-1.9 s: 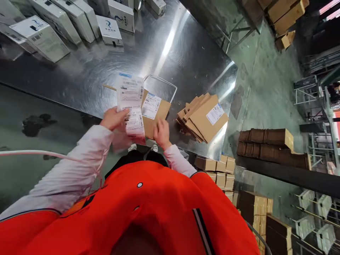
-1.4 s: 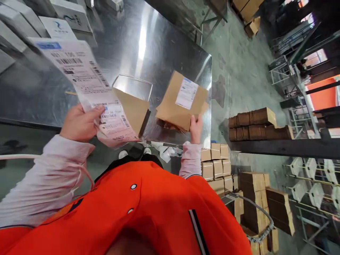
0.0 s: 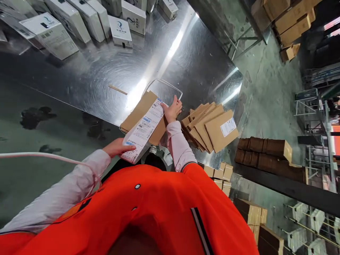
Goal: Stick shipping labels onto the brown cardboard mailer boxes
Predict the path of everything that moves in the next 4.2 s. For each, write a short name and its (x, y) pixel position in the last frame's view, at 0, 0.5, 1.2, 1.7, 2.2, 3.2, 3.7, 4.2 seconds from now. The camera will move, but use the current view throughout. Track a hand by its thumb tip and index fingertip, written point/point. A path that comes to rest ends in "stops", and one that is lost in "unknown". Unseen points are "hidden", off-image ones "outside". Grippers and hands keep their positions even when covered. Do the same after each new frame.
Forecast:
strip of shipping labels: (142, 132) (134, 110) (149, 113) (144, 139) (146, 129) hidden (140, 105) (145, 134)
brown cardboard mailer: (141, 115) (153, 122) (220, 128) (220, 129) (220, 129) (220, 129) hidden hidden
brown cardboard mailer: hidden hidden (150, 118) (150, 118) (150, 118) (157, 124) (187, 125) (216, 126)
left hand: (138, 152)/(135, 146) (133, 113)/(132, 115) (153, 130)/(146, 122) (145, 135)/(139, 137) (149, 139)/(146, 134) unknown
right hand: (162, 103)/(170, 96) (146, 132)/(144, 127) (205, 132)/(214, 128) (144, 132)/(146, 127) (158, 106)/(159, 109) (155, 127)/(161, 123) unknown

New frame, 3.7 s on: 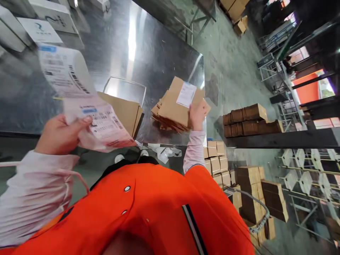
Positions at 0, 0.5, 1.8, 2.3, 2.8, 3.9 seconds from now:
strip of shipping labels: (85, 103) (108, 134) (95, 153) (91, 105) (93, 117) (114, 130)
brown cardboard mailer: (158, 115) (186, 107) (186, 107) (186, 107) hidden hidden
brown cardboard mailer: (121, 115) (121, 115) (121, 115) (122, 117) (188, 108) (188, 108)
left hand: (98, 122)/(91, 117) (101, 129)/(96, 129) (96, 159)/(95, 162) (92, 105)/(94, 109) (100, 131)/(98, 124) (116, 137)/(113, 134)

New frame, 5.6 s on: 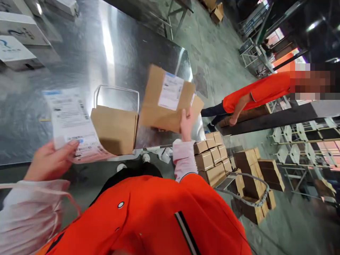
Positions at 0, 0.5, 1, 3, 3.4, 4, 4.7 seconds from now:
strip of shipping labels: (75, 129) (107, 154) (112, 148) (106, 137) (108, 148) (114, 144) (102, 170)
brown cardboard mailer: (166, 99) (188, 108) (188, 108) hidden hidden hidden hidden
left hand: (85, 143)/(83, 138) (109, 149)/(107, 147) (116, 145)/(113, 146) (106, 154)/(103, 149) (105, 146)/(102, 148) (118, 155)/(117, 152) (106, 174)/(103, 176)
right hand: (182, 110)/(185, 104) (107, 158)/(109, 154) (112, 133)/(113, 134) (121, 141)/(126, 130) (105, 146)/(106, 138) (118, 117)/(121, 116) (107, 122)/(105, 112)

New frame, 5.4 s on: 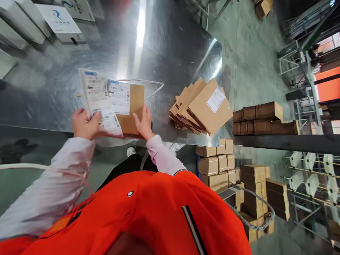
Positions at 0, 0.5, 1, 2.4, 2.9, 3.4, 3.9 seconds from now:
strip of shipping labels: (100, 104) (106, 118) (119, 135) (102, 113) (76, 93) (120, 132) (119, 132)
brown cardboard mailer: (126, 108) (209, 107) (207, 107) (207, 107) (207, 107) hidden hidden
brown cardboard mailer: hidden (112, 112) (112, 112) (124, 113) (187, 78) (210, 107) (210, 107)
left hand: (98, 114)/(99, 113) (112, 131)/(106, 130) (115, 129)/(113, 133) (98, 115)/(96, 113) (89, 110)/(87, 104) (124, 138)/(118, 134) (122, 129)/(119, 130)
right hand: (133, 114)/(142, 104) (172, 118)/(183, 108) (116, 128)/(117, 126) (130, 113)/(133, 106) (205, 108)/(212, 101) (116, 135)/(118, 136) (118, 117)/(119, 118)

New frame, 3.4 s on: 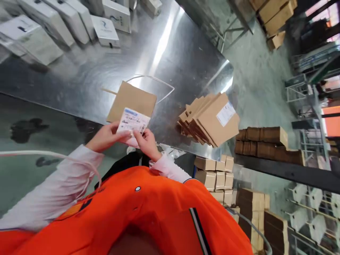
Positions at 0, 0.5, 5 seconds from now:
strip of shipping labels: (132, 127) (131, 128) outside
white plastic strap loop: (154, 79) (154, 79) outside
left hand: (136, 133)/(131, 130) (134, 126)/(131, 126) outside
right hand: (128, 130)/(129, 131) (133, 114)/(133, 115) outside

